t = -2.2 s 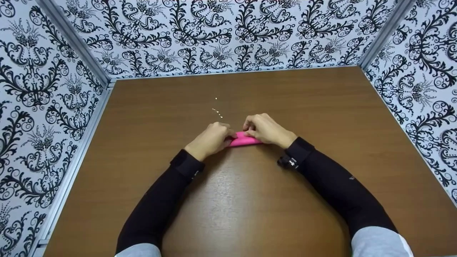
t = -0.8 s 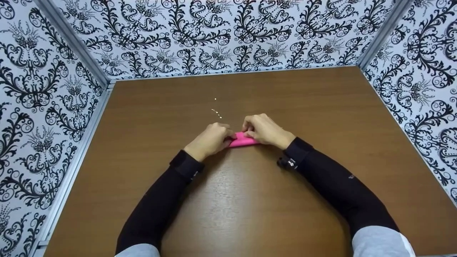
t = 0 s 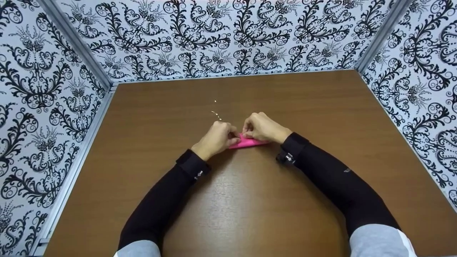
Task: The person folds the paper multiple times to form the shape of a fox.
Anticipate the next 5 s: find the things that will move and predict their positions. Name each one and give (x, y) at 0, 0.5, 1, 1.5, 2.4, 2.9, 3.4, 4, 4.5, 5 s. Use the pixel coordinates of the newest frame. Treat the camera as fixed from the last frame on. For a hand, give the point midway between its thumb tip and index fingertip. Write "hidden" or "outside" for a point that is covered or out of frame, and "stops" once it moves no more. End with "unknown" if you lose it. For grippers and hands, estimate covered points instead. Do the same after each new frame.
left hand: (241, 141) (243, 145) (242, 147) (242, 148) (232, 151) (229, 152) (236, 147) (239, 152) stops
right hand: (245, 137) (245, 137) (245, 137) (245, 137) (245, 137) (245, 137) (245, 137) (245, 137) (247, 136) (244, 150)

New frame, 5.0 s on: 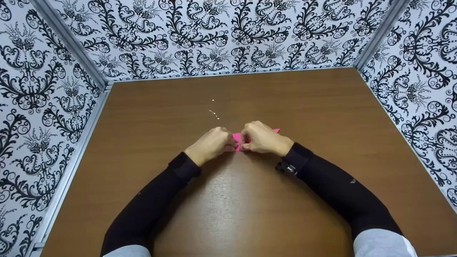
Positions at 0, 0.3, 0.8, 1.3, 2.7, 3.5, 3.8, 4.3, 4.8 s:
pink folded paper: (241, 141) (242, 141) (242, 141) (243, 141) (247, 140) (247, 140) (246, 139) (244, 134) (246, 126)
left hand: (238, 151) (238, 151) (237, 151) (237, 151) (238, 151) (238, 151) (239, 149) (239, 129) (244, 125)
right hand: (243, 150) (243, 150) (250, 149) (260, 148) (273, 134) (273, 134) (274, 131) (275, 125) (274, 118)

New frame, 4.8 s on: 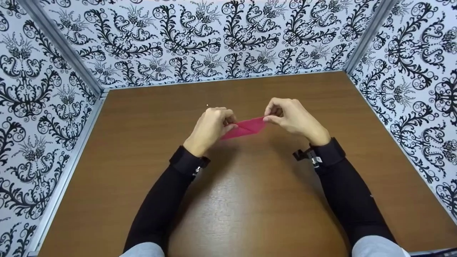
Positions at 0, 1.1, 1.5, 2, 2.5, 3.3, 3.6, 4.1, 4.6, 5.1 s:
pink folded paper: (239, 128) (237, 119) (240, 120) (240, 120) (237, 116) (232, 112) (231, 110) (232, 107) (231, 106) (234, 110)
left hand: (237, 128) (238, 120) (240, 122) (240, 121) (237, 118) (230, 110) (230, 108) (231, 111) (231, 112) (232, 116)
right hand: (266, 120) (254, 108) (251, 113) (249, 115) (245, 120) (240, 128) (241, 130) (242, 128) (242, 124) (247, 112)

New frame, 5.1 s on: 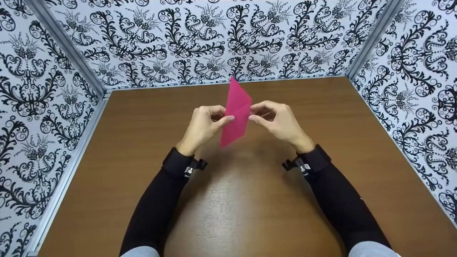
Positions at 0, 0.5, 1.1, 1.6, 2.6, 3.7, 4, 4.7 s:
pink folded paper: (238, 114) (235, 130) (239, 138) (242, 143) stops
left hand: (235, 119) (236, 128) (239, 138) (237, 139) (244, 151) stops
right hand: (251, 116) (254, 109) (257, 124) (263, 132) (269, 134) (266, 141) (261, 147) (255, 158)

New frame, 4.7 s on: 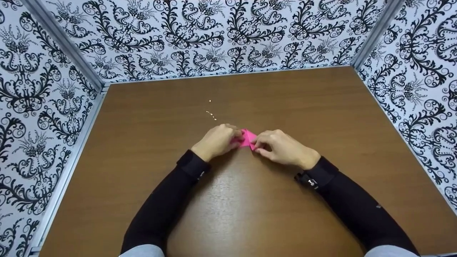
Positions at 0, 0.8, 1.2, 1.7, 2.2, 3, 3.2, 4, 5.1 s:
right hand: (256, 152) (255, 156) (255, 156) (255, 156) (255, 158) (253, 133) (250, 132) (251, 133) (257, 138)

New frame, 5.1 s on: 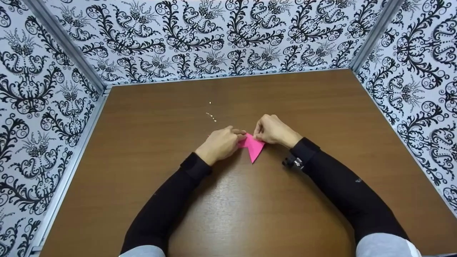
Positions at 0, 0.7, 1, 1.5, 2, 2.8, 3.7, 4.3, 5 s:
left hand: (243, 142) (244, 142) (245, 143) (245, 143) (245, 143) (245, 143) (244, 144) (234, 138) (220, 137)
right hand: (257, 139) (266, 144) (267, 144) (267, 144) (266, 143) (255, 137) (252, 142) stops

